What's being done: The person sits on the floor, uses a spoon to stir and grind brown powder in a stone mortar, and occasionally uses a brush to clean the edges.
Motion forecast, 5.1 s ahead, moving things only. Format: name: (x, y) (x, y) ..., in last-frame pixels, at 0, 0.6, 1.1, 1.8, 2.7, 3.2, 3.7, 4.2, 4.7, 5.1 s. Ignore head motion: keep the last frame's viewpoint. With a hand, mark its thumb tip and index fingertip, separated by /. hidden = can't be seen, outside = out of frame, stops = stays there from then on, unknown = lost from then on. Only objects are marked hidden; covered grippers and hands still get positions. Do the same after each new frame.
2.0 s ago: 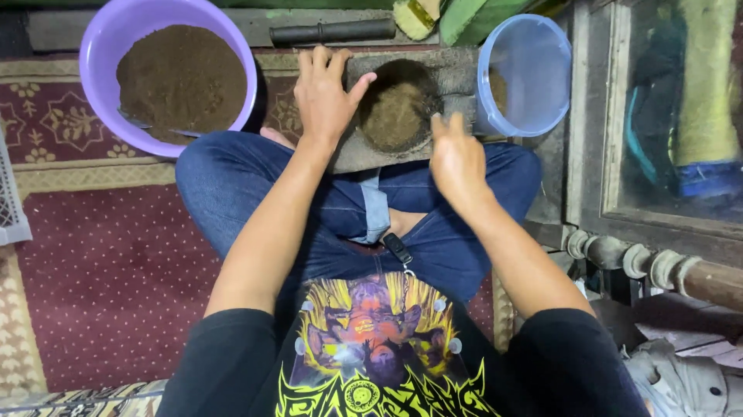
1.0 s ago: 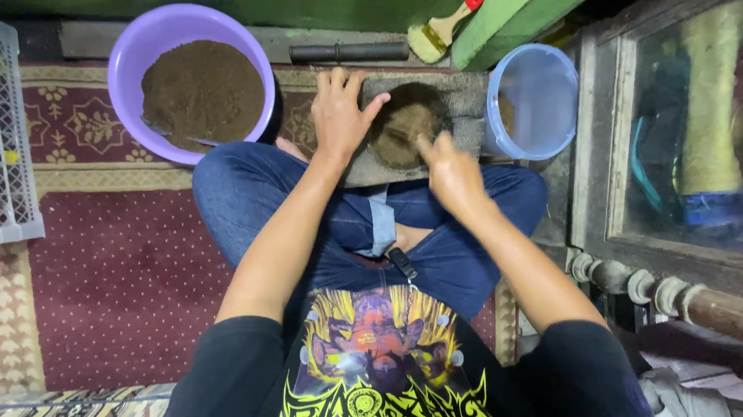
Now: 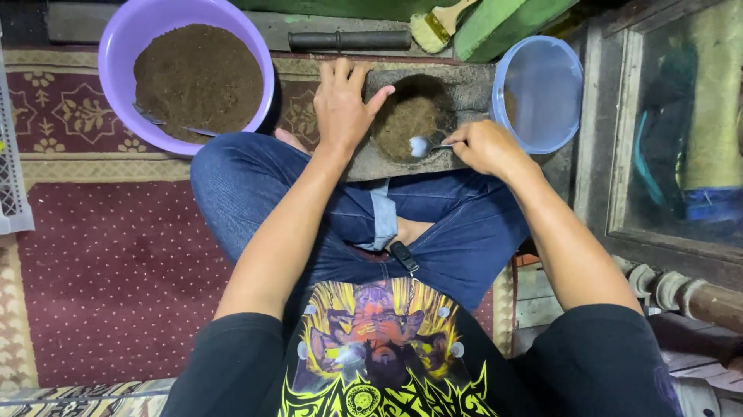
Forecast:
metal spoon: (432, 146) (419, 151) (412, 150) (410, 139) (544, 112) (444, 127) (402, 134) (410, 152) (438, 130) (433, 140)
left hand: (389, 88)/(368, 65) (391, 88)/(370, 65) (388, 78)/(370, 67) (376, 81)/(376, 67) (365, 83)/(374, 69) (357, 88)/(363, 75) (363, 89)/(370, 75) stops
right hand: (461, 144)/(451, 145) (444, 158)/(433, 153) (436, 158)/(425, 152) (435, 151)/(422, 144) (560, 142)/(553, 126) (470, 155)/(460, 141) (431, 149)/(412, 136) (437, 170)/(418, 158) (459, 146)/(450, 131) (457, 153)/(450, 150)

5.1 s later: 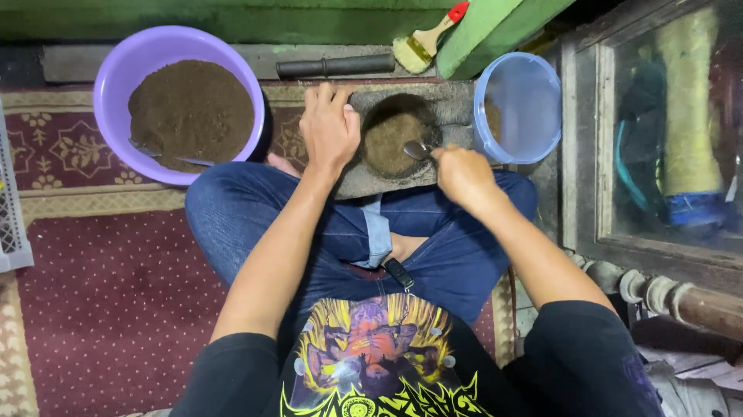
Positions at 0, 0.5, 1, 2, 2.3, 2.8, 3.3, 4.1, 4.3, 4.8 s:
metal spoon: (423, 152) (417, 159) (405, 160) (395, 154) (400, 150) (516, 130) (523, 121) (506, 113) (503, 115) (500, 115)
rectangular stone mortar: (401, 137) (400, 132) (400, 130) (406, 129) (411, 132) (382, 120) (397, 114) (386, 118) (387, 116) (381, 133)
left hand: (350, 111)/(354, 96) (349, 107)/(353, 84) (352, 108)/(356, 85) (353, 108)/(364, 91) (356, 108)/(364, 92) (331, 88)/(331, 79) (380, 82)/(362, 57) (372, 181)/(369, 162) (370, 177)/(365, 159) (361, 193)/(364, 178)
right hand: (446, 163)/(439, 160) (448, 158)/(434, 156) (434, 165)/(418, 158) (418, 168)/(402, 158) (425, 166)/(409, 156) (536, 167)/(527, 148) (543, 149)/(539, 131) (519, 127)/(529, 112) (516, 130)/(523, 114) (512, 131)/(522, 114)

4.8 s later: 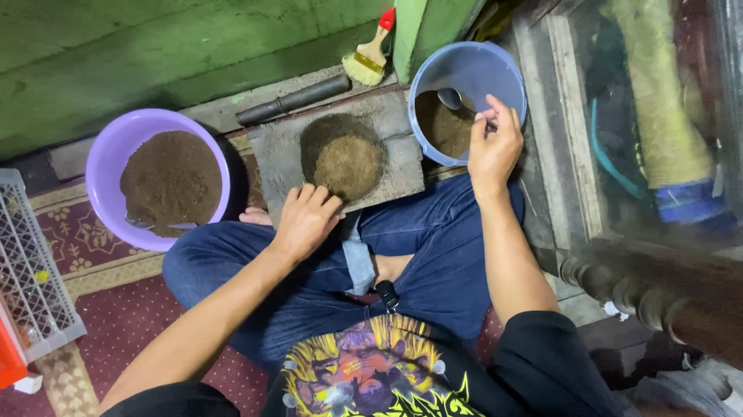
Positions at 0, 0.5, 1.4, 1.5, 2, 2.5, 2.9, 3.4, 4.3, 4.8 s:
metal spoon: (462, 105) (478, 109) hidden hidden hidden hidden hidden hidden hidden hidden
rectangular stone mortar: (340, 158) (319, 152) stops
left hand: (339, 219)/(335, 206) (387, 134)/(369, 127) (417, 100)/(411, 92) stops
right hand: (481, 118)/(486, 99) (490, 115)/(488, 103) (451, 124)/(444, 122) (458, 125)/(456, 126) (457, 109)/(447, 104) (453, 139)/(451, 144) (447, 118)/(439, 114) (458, 141)/(454, 147) (432, 137)/(425, 137) (449, 136)/(443, 141)

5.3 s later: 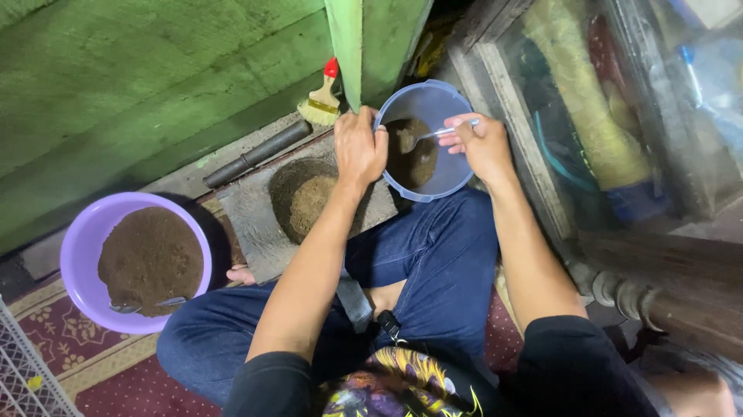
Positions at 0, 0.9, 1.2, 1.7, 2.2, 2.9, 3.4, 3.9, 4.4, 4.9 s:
metal spoon: (425, 137) (418, 149) (418, 148) (419, 145) (418, 151) hidden hidden (420, 162) hidden hidden
right hand: (460, 123)/(449, 123) (434, 155)/(429, 162) (429, 123)/(420, 120) (434, 149)/(432, 155) (432, 144)/(421, 146) (403, 168)/(394, 170) (418, 170)/(411, 173) (428, 151)/(421, 157) (424, 140)/(415, 137) (420, 139)/(421, 138)

